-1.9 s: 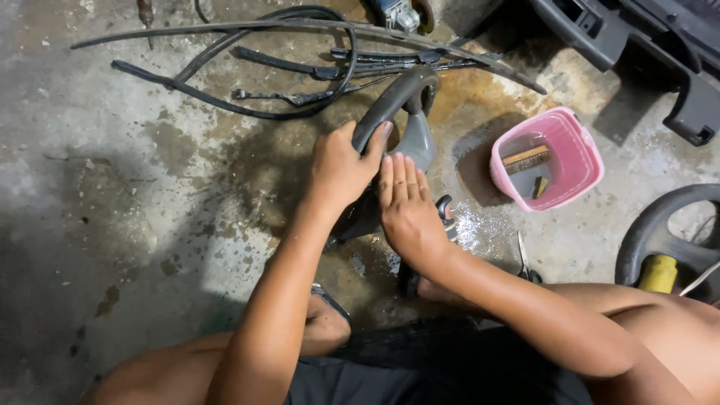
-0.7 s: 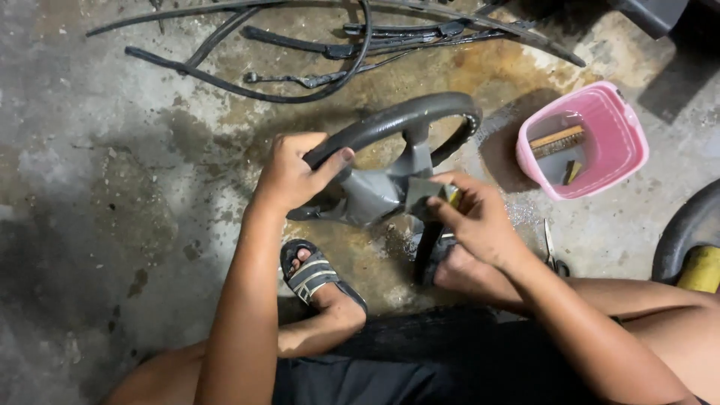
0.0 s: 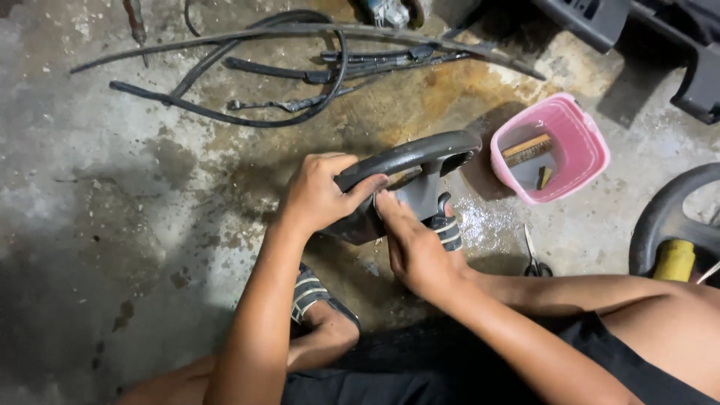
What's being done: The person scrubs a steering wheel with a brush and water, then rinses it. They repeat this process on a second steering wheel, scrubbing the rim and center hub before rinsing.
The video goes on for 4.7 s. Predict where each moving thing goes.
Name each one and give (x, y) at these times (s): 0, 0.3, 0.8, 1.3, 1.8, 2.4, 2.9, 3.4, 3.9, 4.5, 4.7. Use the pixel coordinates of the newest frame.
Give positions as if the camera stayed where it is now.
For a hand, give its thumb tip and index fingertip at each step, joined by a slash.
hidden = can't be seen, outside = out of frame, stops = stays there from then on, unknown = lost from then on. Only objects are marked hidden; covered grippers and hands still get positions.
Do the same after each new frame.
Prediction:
dark steering wheel with grey hub: (391, 188) (391, 189) (376, 184) (388, 186) (391, 181) (386, 175) (378, 185) (378, 183) (392, 187) (399, 192) (402, 193)
grey-green and yellow scouring pad: (382, 199) hidden hidden hidden (540, 181) (541, 157) (471, 186) (392, 185) (402, 195) (414, 207) (418, 205)
left hand: (383, 175)/(349, 186) (384, 178)/(353, 187) (350, 163)/(323, 182) (364, 172)/(330, 188) (365, 164)/(332, 184) (371, 150)/(335, 171) (373, 158)/(341, 180) (378, 155)/(346, 176) (400, 158)/(363, 171) (414, 171)/(377, 178) (416, 176)/(379, 183)
right hand: (387, 230)/(375, 200) (388, 216)/(372, 185) (412, 262)/(411, 212) (433, 226)/(423, 204) (538, 173)/(554, 171) (559, 148)/(560, 153) (464, 183)/(467, 165) (412, 221)/(391, 188) (410, 209)/(389, 172) (435, 247)/(416, 211) (408, 256)/(409, 210)

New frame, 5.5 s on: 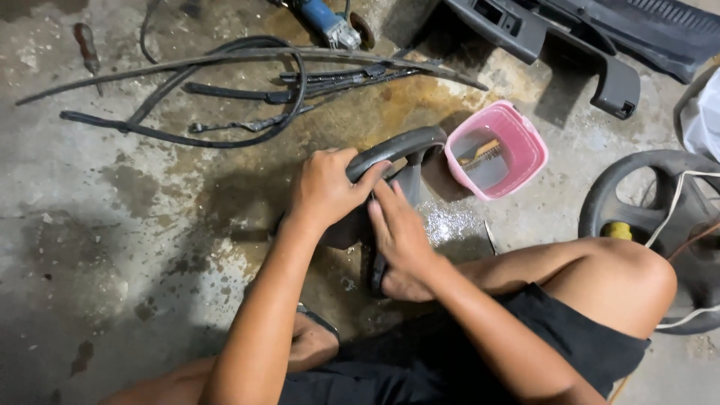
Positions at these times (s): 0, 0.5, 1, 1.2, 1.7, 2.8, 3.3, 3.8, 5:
dark steering wheel with grey hub: (371, 188) (369, 184) (354, 181) (353, 182) (347, 183) (391, 200) (381, 199) (398, 198) (358, 187)
grey-green and yellow scouring pad: hidden hidden hidden hidden hidden hidden (442, 240) (407, 210) hidden
left hand: (384, 167)/(352, 180) (378, 160)/(348, 174) (330, 128)/(331, 148) (335, 128)/(329, 144) (335, 135)/(326, 152) (392, 186)/(375, 181) (360, 192)/(355, 191) (391, 196)/(381, 190) (338, 142)/(326, 153)
right hand: (370, 206)/(366, 174) (361, 211)/(368, 172) (349, 206)/(349, 170) (349, 195)/(355, 155) (360, 172)/(351, 146) (403, 234)/(391, 210) (440, 236)/(431, 222) (411, 263)/(401, 213) (353, 225)/(361, 183)

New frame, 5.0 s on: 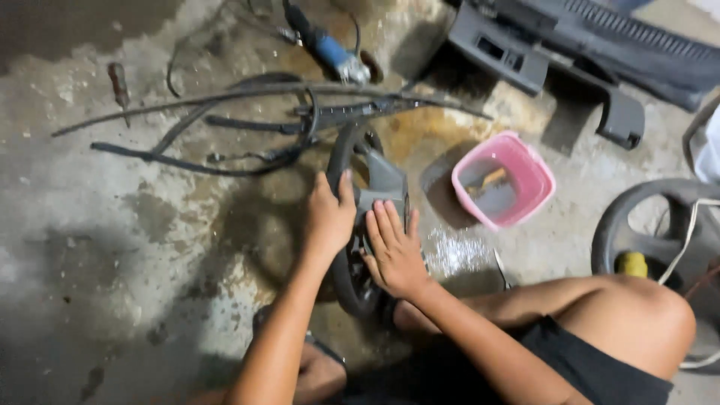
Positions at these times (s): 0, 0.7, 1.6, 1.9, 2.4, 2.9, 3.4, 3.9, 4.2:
dark steering wheel with grey hub: (364, 216) (364, 213) (358, 219) (364, 225) (387, 230) (380, 222) (383, 231) (355, 228) (366, 243)
grey-green and yellow scouring pad: hidden hidden hidden (392, 189) (416, 189) (411, 190) (418, 208) (487, 185) (488, 195)
left hand: (345, 173)/(334, 182) (348, 160)/(337, 173) (344, 180)/(329, 182) (361, 191)/(344, 195) (391, 204)/(375, 208) (390, 196)/(372, 197) (391, 201)/(371, 201) (353, 195)/(336, 164) (384, 207)/(360, 204)
right hand: (360, 253)/(367, 212) (349, 261)/(383, 198) (375, 193)/(385, 163) (372, 204)/(402, 172) (390, 204)/(397, 193) (405, 204)/(423, 175) (398, 246)/(408, 208) (494, 186)/(496, 178) (484, 203)/(490, 201)

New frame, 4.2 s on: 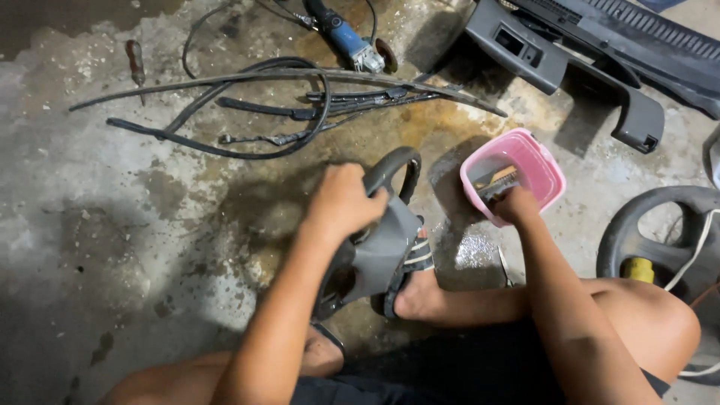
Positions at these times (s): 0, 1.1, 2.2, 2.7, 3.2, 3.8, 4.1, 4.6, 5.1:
dark steering wheel with grey hub: (371, 236) (351, 199) (329, 182) (324, 185) (331, 185) (341, 191) (333, 197) (328, 203) (331, 194)
grey-green and yellow scouring pad: (497, 197) hidden (335, 186) hidden hidden hidden hidden (383, 204) (363, 207)
left hand: (391, 202)/(368, 197) (344, 189)/(335, 188) (312, 161)/(311, 167) (302, 161)/(301, 174) (330, 166)/(323, 178) (332, 177)/(322, 188) (300, 194)/(289, 195) (288, 204)/(279, 211) (313, 185)/(301, 186)
right hand: (492, 205)/(498, 203) (376, 217)/(380, 186) (319, 232)/(331, 165) (331, 200)/(335, 175) (336, 207)/(336, 178) (379, 197)/(372, 180) (377, 204)/(370, 184) (379, 213)/(378, 193) (347, 220)/(361, 186)

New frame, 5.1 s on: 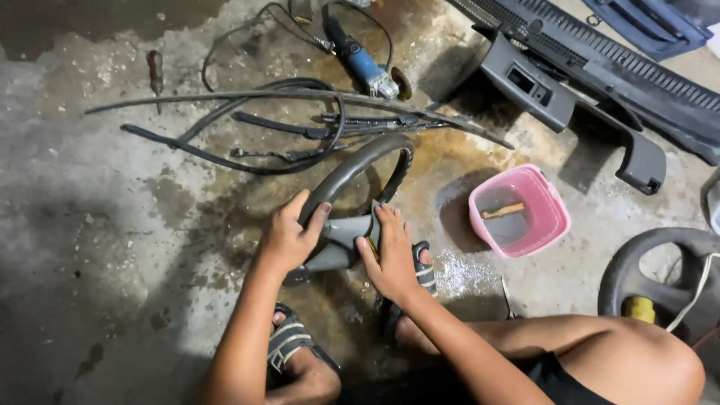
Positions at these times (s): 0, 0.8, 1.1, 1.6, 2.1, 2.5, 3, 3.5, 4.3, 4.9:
dark steering wheel with grey hub: (347, 214) (357, 213) (358, 216) (382, 217) (390, 265) (347, 258) (364, 251) (377, 247) (367, 244) (367, 244)
grey-green and yellow scouring pad: (376, 228) (523, 218) (509, 211) (513, 209) (519, 207) (526, 211) (533, 215) stops
wooden scrub brush: (503, 210) (503, 210) hidden hidden hidden (505, 210) (511, 222) (512, 216) (408, 176) (432, 208)
left hand: (330, 204)/(317, 204) (345, 214)/(337, 200) (344, 216)/(338, 202) (385, 214)/(375, 199) (429, 244)/(432, 203) (350, 201)/(356, 180) (361, 190)/(358, 183) (392, 203)/(382, 184) (388, 225)/(377, 200) (388, 223)/(374, 199)
right hand: (360, 241)/(375, 208) (503, 227)/(535, 216) (490, 208)/(495, 201) (485, 221)/(506, 210) (523, 222)/(524, 209) (514, 217)/(508, 211) (496, 247)/(516, 238) (496, 240)/(517, 239) (405, 197)/(402, 179) (431, 231)/(426, 215)

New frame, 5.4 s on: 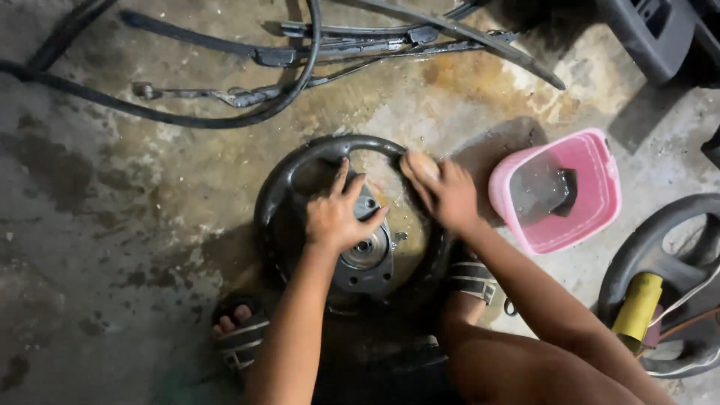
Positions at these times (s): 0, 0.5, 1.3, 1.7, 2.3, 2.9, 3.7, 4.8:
wooden scrub brush: (422, 169) (428, 166) (407, 159) (378, 139) (366, 136) (383, 153) (416, 189) (359, 125)
left hand: (383, 211)/(364, 177) (383, 211)/(364, 177) (383, 214)/(362, 177) (384, 213)/(363, 176) (381, 205)/(350, 169) (380, 207)/(353, 171) (377, 206)/(352, 171) (362, 202)/(346, 198)
right hand: (415, 182)/(409, 167) (445, 175)/(427, 151) (407, 190)/(402, 153) (373, 172)/(372, 126) (370, 169)/(352, 128) (376, 176)/(366, 146) (422, 218)/(398, 183) (336, 143)/(368, 118)

